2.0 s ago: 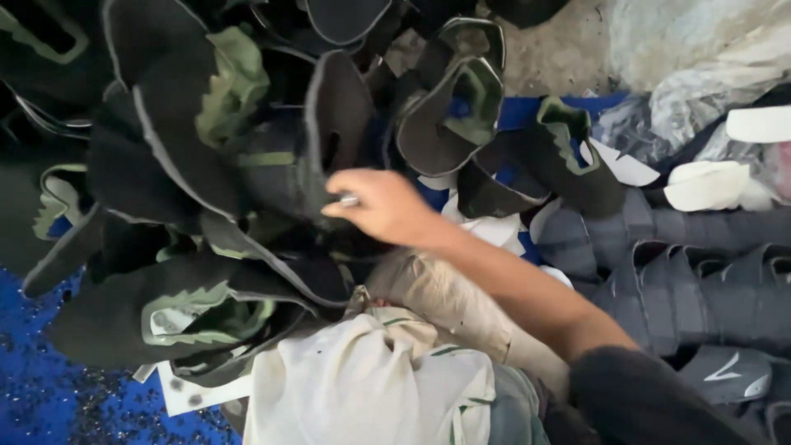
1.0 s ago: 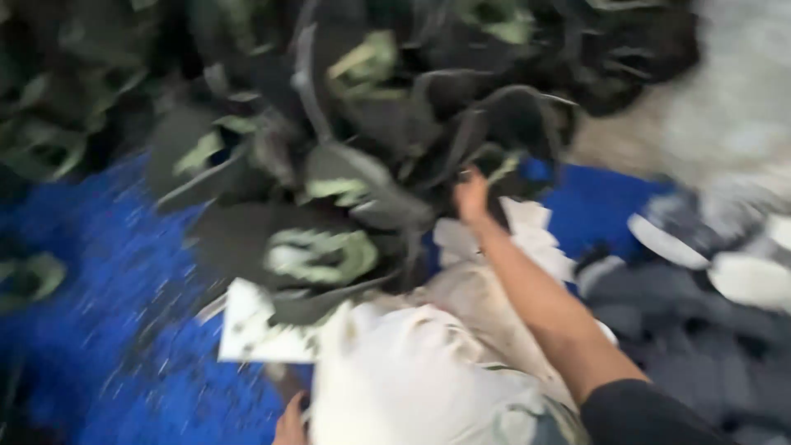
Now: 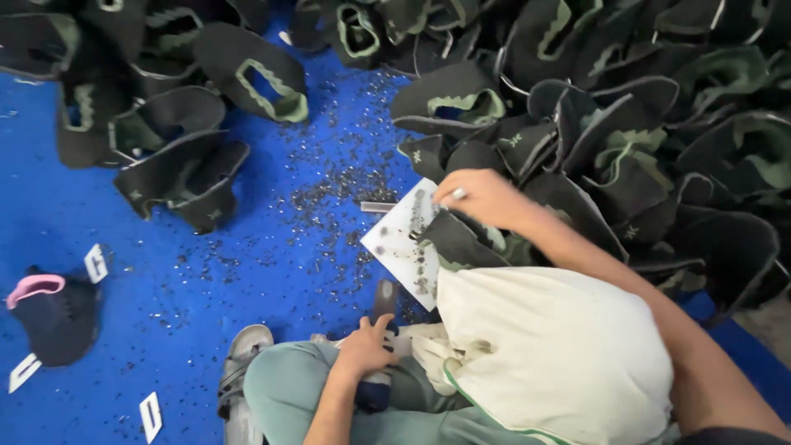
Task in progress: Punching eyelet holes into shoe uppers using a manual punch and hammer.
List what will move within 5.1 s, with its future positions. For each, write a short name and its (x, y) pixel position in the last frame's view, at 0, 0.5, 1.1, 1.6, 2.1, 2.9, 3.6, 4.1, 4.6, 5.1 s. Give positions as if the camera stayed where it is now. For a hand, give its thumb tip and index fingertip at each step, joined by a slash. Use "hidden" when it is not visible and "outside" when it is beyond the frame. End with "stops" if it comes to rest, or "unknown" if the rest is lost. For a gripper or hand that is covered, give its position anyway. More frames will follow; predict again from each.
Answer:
small metal hole punch: (457, 194) (485, 184) (501, 181) (515, 178) (455, 253) (448, 277) hidden hidden hidden hidden
black shoe upper with green trim: hidden hidden hidden hidden hidden (408, 238) (395, 257) stops
black shoe upper with green trim: (447, 101) (447, 101) (447, 101) (447, 101) (447, 101) (447, 101) (443, 123) (477, 73) hidden hidden
black shoe upper with green trim: hidden hidden hidden hidden hidden hidden (520, 243) (520, 243) (520, 243) (551, 200)
black shoe upper with green trim: (494, 198) (523, 194) (603, 241) (559, 245) hidden hidden hidden hidden hidden hidden
left hand: (394, 361)/(389, 314) (402, 356)/(392, 314) (391, 355)/(388, 316) (391, 331)/(381, 301) (379, 270)/(359, 252) (382, 271)/(362, 246) (379, 288)/(349, 269) (374, 289)/(348, 269) (379, 281)/(352, 263) (369, 286)/(353, 272)
right hand: (447, 203)/(438, 201) (487, 220)/(480, 208) (607, 218)/(617, 211) (495, 176)/(499, 159) (450, 249)/(448, 237) (445, 279)/(434, 273) (480, 187)/(459, 146) (489, 127)/(488, 114) (607, 96)/(601, 88) (510, 187)/(514, 190)

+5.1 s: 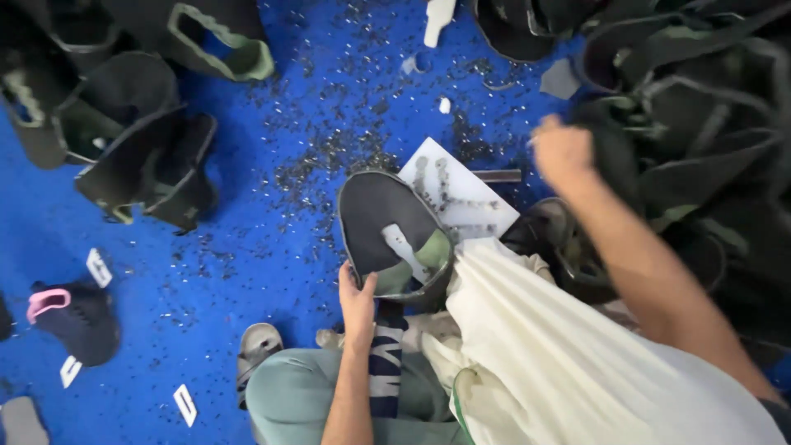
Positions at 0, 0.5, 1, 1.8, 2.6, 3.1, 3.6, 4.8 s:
small metal hole punch: hidden (472, 211) (530, 104) (492, 201) (468, 187) (457, 181) (438, 193) hidden
flat metal bar hammer with wrapped handle: (387, 346) (387, 346) (387, 346) (387, 346) (387, 346) (387, 346) (390, 348) (418, 258)
black shoe upper with green trim: (395, 240) (420, 234) (409, 247) (435, 215) (428, 201) (433, 192) stops
black shoe upper with green trim: (599, 155) (498, 142) (520, 152) hidden hidden hidden hidden hidden
left hand: (373, 277)/(355, 260) (392, 267)/(364, 234) (378, 264)/(372, 256) (391, 255)/(395, 230) (417, 276)/(433, 234) (416, 334)/(393, 289) (410, 376)/(378, 332) (428, 295)/(407, 278)
right hand: (544, 137)/(549, 140) (461, 236)/(438, 197) (519, 118)/(522, 80) (479, 235)/(456, 182) (467, 237)/(451, 210) (448, 189)/(444, 187) (433, 202)/(434, 203) (437, 195)/(428, 191)

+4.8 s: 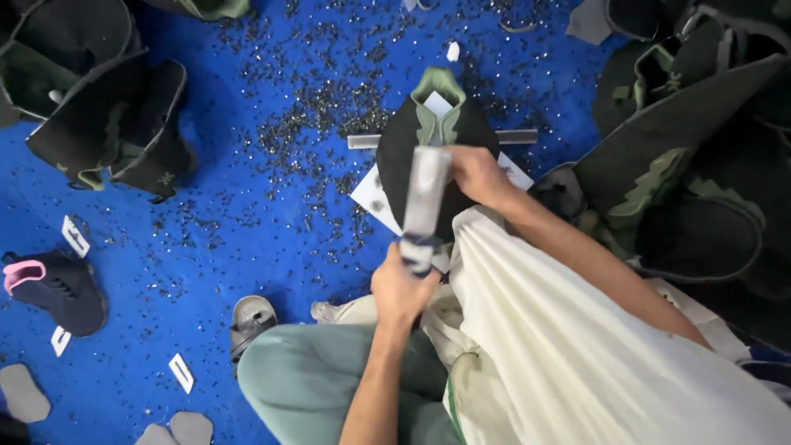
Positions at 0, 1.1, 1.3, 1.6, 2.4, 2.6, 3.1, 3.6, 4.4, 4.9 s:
small metal hole punch: hidden (445, 122) (459, 92) (442, 115) (412, 158) (420, 151) (423, 147) (423, 135) (429, 94) (521, 97)
flat metal bar hammer with wrapped handle: (420, 232) (414, 225) (374, 236) (381, 268) (338, 393) (383, 246) (390, 243) (391, 233) (323, 381) (371, 313)
left hand: (432, 273)/(408, 255) (429, 257)/(406, 237) (416, 269)/(385, 260) (421, 245)/(401, 236) (397, 314)/(367, 306) (409, 278)/(381, 269) (411, 271)/(387, 260) (411, 262)/(388, 252) (401, 299)/(373, 295) (379, 327)/(342, 297)
right hand: (441, 159)/(430, 153) (436, 122)/(428, 121) (457, 80)/(447, 94) (437, 114)/(431, 111) (409, 168)/(405, 168) (412, 154)/(407, 155) (416, 144)/(404, 144) (417, 132)/(408, 133) (422, 92)/(417, 98) (520, 81)/(507, 81)

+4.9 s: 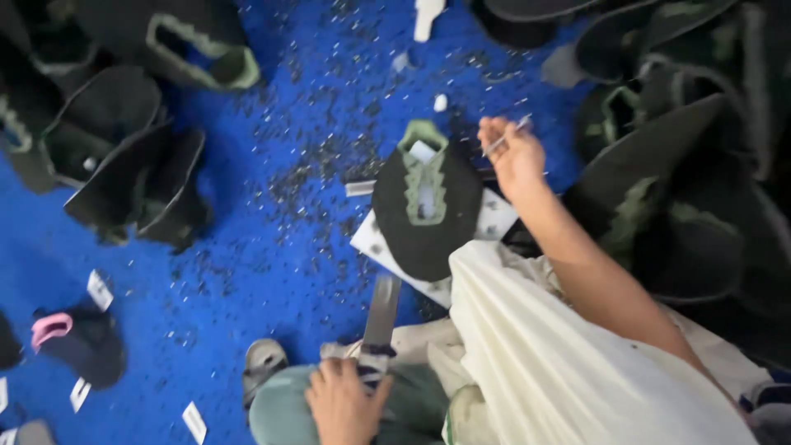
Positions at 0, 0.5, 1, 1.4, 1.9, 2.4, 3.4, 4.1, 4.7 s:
small metal hole punch: (507, 136) hidden hidden hidden hidden (506, 182) (520, 174) (466, 168) (442, 186)
flat metal bar hammer with wrapped handle: (376, 346) (388, 326) (388, 326) (388, 326) (388, 326) (388, 326) (388, 326) (393, 318) (391, 336)
white square punching board: (402, 253) (402, 253) (402, 253) (402, 253) (402, 253) (422, 277) (435, 254) (415, 237) (415, 237)
black shoe upper with green trim: (426, 200) outside hidden hidden hidden hidden hidden hidden hidden
black shoe upper with green trim: hidden outside (366, 209) (416, 128) (431, 194) (436, 190) stops
left hand: (386, 361)/(348, 333) (274, 18)/(253, 12) (392, 247)/(367, 220) (378, 144)/(383, 113) (417, 254)/(435, 226) (388, 231)/(372, 216) (402, 214)/(382, 197) (405, 359)/(373, 318) (414, 390)/(370, 338)
right hand: (504, 122)/(492, 123) (553, 29)/outside (427, 271)/(414, 251) (439, 131)/(428, 99) (480, 227)/(455, 210) (500, 191)/(492, 181) (512, 172)/(509, 161) (460, 169)/(452, 166) (439, 194)/(435, 193)

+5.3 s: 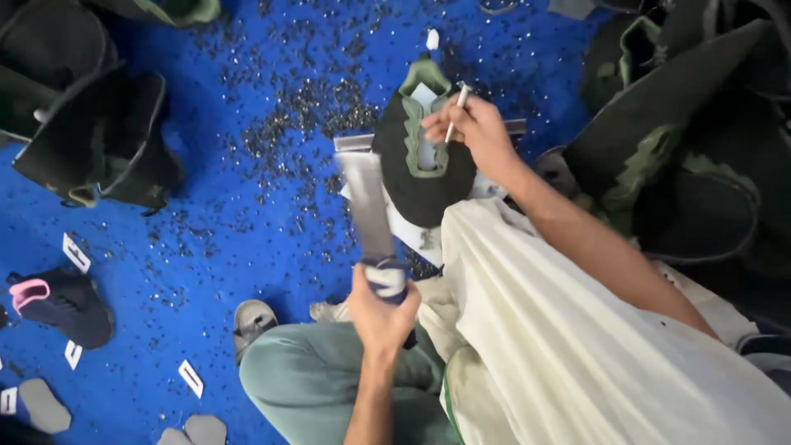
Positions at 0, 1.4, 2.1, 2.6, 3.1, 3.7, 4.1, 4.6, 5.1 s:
small metal hole punch: (456, 114) (442, 96) (435, 96) (409, 147) (411, 151) (418, 123) hidden hidden hidden
flat metal bar hammer with wrapped handle: (376, 247) (308, 332) (335, 345) (300, 294) (385, 241) (368, 246) (390, 222) (393, 209) (389, 184)
left hand: (415, 283)/(389, 271) (414, 285)/(369, 276) (405, 256)/(373, 251) (384, 318)/(345, 307) (409, 270)/(384, 262) (399, 268)/(373, 264) (409, 255)/(384, 245) (411, 245)/(386, 235) (406, 236)/(376, 223)
right hand: (446, 122)/(440, 131) (435, 90)/(429, 98) (424, 102)/(421, 97) (401, 149)/(396, 153) (410, 149)/(404, 154) (409, 123)/(403, 129) (405, 134)/(401, 139) (409, 117)/(398, 117) (407, 112)/(394, 99)

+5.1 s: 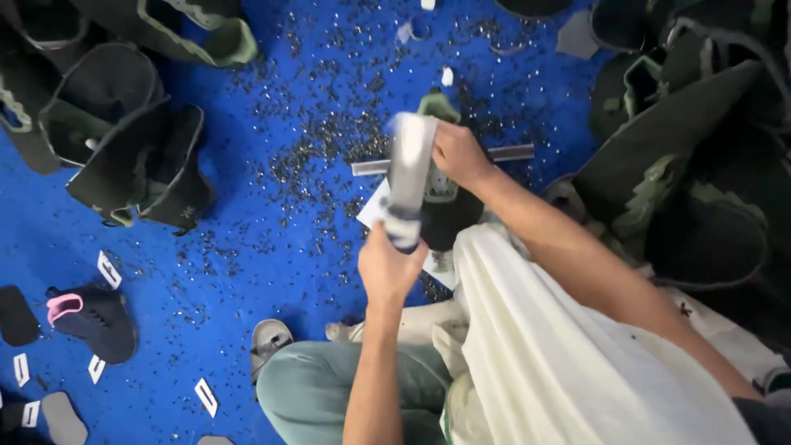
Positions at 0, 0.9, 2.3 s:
small metal hole punch: hidden (496, 190) (300, 177)
flat metal bar hammer with wrapped handle: (405, 204) (387, 314) (387, 314)
left hand: (421, 253)/(392, 240) outside (280, 235)/(248, 228)
right hand: (422, 137)/(411, 126) (503, 173)/(485, 182) (303, 191)/(302, 179)

